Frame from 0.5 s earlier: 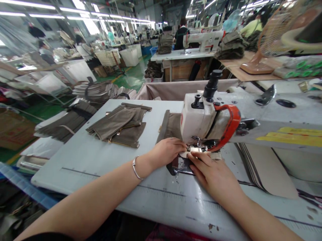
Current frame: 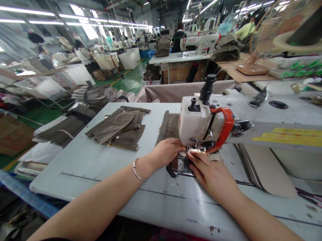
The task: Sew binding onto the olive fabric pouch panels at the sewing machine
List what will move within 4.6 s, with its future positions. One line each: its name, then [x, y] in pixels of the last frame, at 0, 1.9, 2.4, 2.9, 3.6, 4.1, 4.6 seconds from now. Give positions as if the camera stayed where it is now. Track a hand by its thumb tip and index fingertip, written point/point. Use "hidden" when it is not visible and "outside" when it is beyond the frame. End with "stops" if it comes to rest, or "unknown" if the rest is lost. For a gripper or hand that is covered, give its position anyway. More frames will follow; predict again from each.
beige rounded strip: [270, 171] [280, 175] [199, 202] [190, 202] [192, 197] [191, 194] [189, 190]
olive zippered pouch panel: [113, 126] [113, 126] [113, 126] [113, 126] [113, 126] [113, 126] [120, 133]
left hand: [180, 149]/[187, 150] [172, 154]/[179, 147] [188, 178]/[192, 170] [185, 177]/[192, 169] [184, 171]/[190, 161] [147, 142]/[152, 135] [133, 154]/[135, 152]
right hand: [193, 167]/[189, 155] [285, 186]/[297, 167] unknown

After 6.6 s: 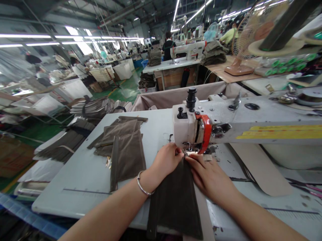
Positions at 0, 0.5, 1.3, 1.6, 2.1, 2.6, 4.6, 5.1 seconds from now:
beige rounded strip: [202, 208] [202, 209] [198, 191] [196, 182] [194, 169] [192, 160] [187, 154] hidden
olive zippered pouch panel: [175, 199] [174, 200] [171, 186] [171, 175] [170, 160] [167, 148] [164, 135] hidden
left hand: [182, 153]/[182, 155] [185, 163]/[186, 161] [192, 239]/[193, 228] [189, 224]/[196, 215] [185, 197]/[194, 190] [183, 177]/[190, 173] [180, 155]/[185, 153] [175, 161]/[178, 152]
right hand: [193, 170]/[187, 158] [194, 171]/[187, 161] [204, 204]/[193, 189] [204, 202]/[192, 187] [203, 198]/[192, 184] [200, 186]/[190, 175] unknown

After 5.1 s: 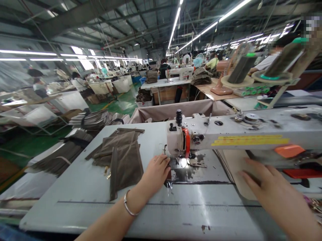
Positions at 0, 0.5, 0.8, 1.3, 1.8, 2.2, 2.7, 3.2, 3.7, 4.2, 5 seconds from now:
beige rounded strip: [241, 173] [188, 206] [187, 203] [186, 203] [185, 197] [186, 206] [192, 205] [193, 207] [192, 206] [189, 195] [185, 175]
olive zippered pouch panel: [126, 167] [126, 167] [126, 167] [126, 167] [129, 170] [142, 194] [169, 205] [170, 202] [169, 200] [167, 189] [165, 168]
left hand: [170, 168]/[173, 161] [181, 184]/[184, 174] [179, 179]/[181, 168] [179, 178]/[183, 168] [131, 146]/[132, 146] [152, 158]/[153, 158] [175, 163]/[175, 165] [175, 160]/[175, 162] [177, 170]/[180, 166] [183, 222]/[186, 208] [176, 199]/[182, 197]
right hand: [254, 182]/[242, 171] [202, 224]/[193, 202] [198, 213]/[191, 196] [197, 211]/[190, 194] [199, 209]/[188, 198] [188, 177]/[181, 170] [187, 176]/[180, 164] [188, 176]/[180, 165] [188, 176]/[180, 166] [194, 202]/[184, 189] [193, 202]/[183, 189]

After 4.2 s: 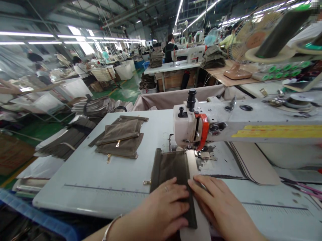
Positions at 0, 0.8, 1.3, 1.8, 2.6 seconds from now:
beige rounded strip: [195, 187] [192, 167] [190, 158] [190, 156] [187, 154]
olive zippered pouch panel: [171, 179] [170, 158] [168, 146] [167, 139] [166, 134]
left hand: [188, 214]/[192, 200] [181, 190]/[188, 188] [180, 173]/[185, 171] [179, 165]/[186, 163] [179, 154]/[185, 154]
right hand: [200, 193]/[189, 180] [199, 194]/[189, 181] [194, 179]/[187, 168] [194, 173]/[187, 164] [190, 168]/[186, 156]

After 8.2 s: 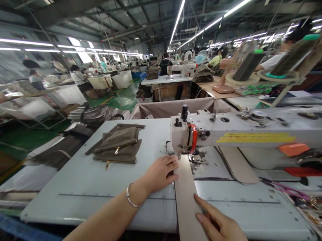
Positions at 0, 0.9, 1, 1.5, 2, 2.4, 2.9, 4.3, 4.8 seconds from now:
beige rounded strip: [187, 199] [187, 197] [186, 197] [185, 185] [186, 193] [188, 198] [193, 201] [195, 203] [192, 195]
olive zippered pouch panel: [116, 139] [116, 139] [116, 139] [118, 138] [155, 184] [155, 190] [168, 199] [172, 196] [170, 186]
left hand: [178, 178]/[181, 165] [178, 175]/[181, 164] [179, 176]/[182, 165] [123, 147]/[128, 144] [134, 183]/[144, 184] [161, 157]/[160, 156] [177, 161]/[177, 161] [179, 170]/[182, 163] [184, 203]/[186, 185]
right hand: [200, 215]/[195, 196] [199, 212]/[195, 195] [198, 209]/[193, 195] [189, 186]/[183, 175] [189, 183]/[182, 173] [189, 172]/[180, 164] [189, 173]/[181, 161] [190, 173]/[182, 163] [195, 192]/[185, 179]

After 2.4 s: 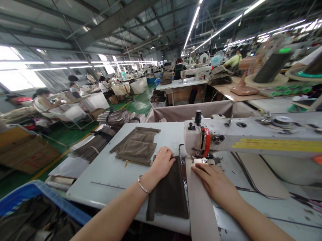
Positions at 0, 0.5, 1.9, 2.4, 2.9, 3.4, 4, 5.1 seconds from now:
beige rounded strip: [201, 203] [207, 207] [209, 208] [206, 199] [202, 186] [200, 173] [199, 167] [198, 164]
olive zippered pouch panel: [169, 189] [181, 200] [185, 197] [183, 187] [181, 174] [180, 163] [178, 152] [177, 147]
left hand: [174, 158]/[174, 157] [190, 164]/[190, 165] [193, 173]/[195, 166] [197, 206]/[200, 188] [194, 217]/[202, 214] [192, 196]/[198, 195] [190, 178]/[196, 177] [192, 172]/[195, 169]
right hand: [203, 177]/[194, 168] [203, 177]/[194, 165] [204, 178]/[195, 167] [209, 198]/[199, 183] [212, 209]/[200, 195] [211, 204]/[199, 191] [206, 191]/[197, 179] [199, 181]/[195, 167]

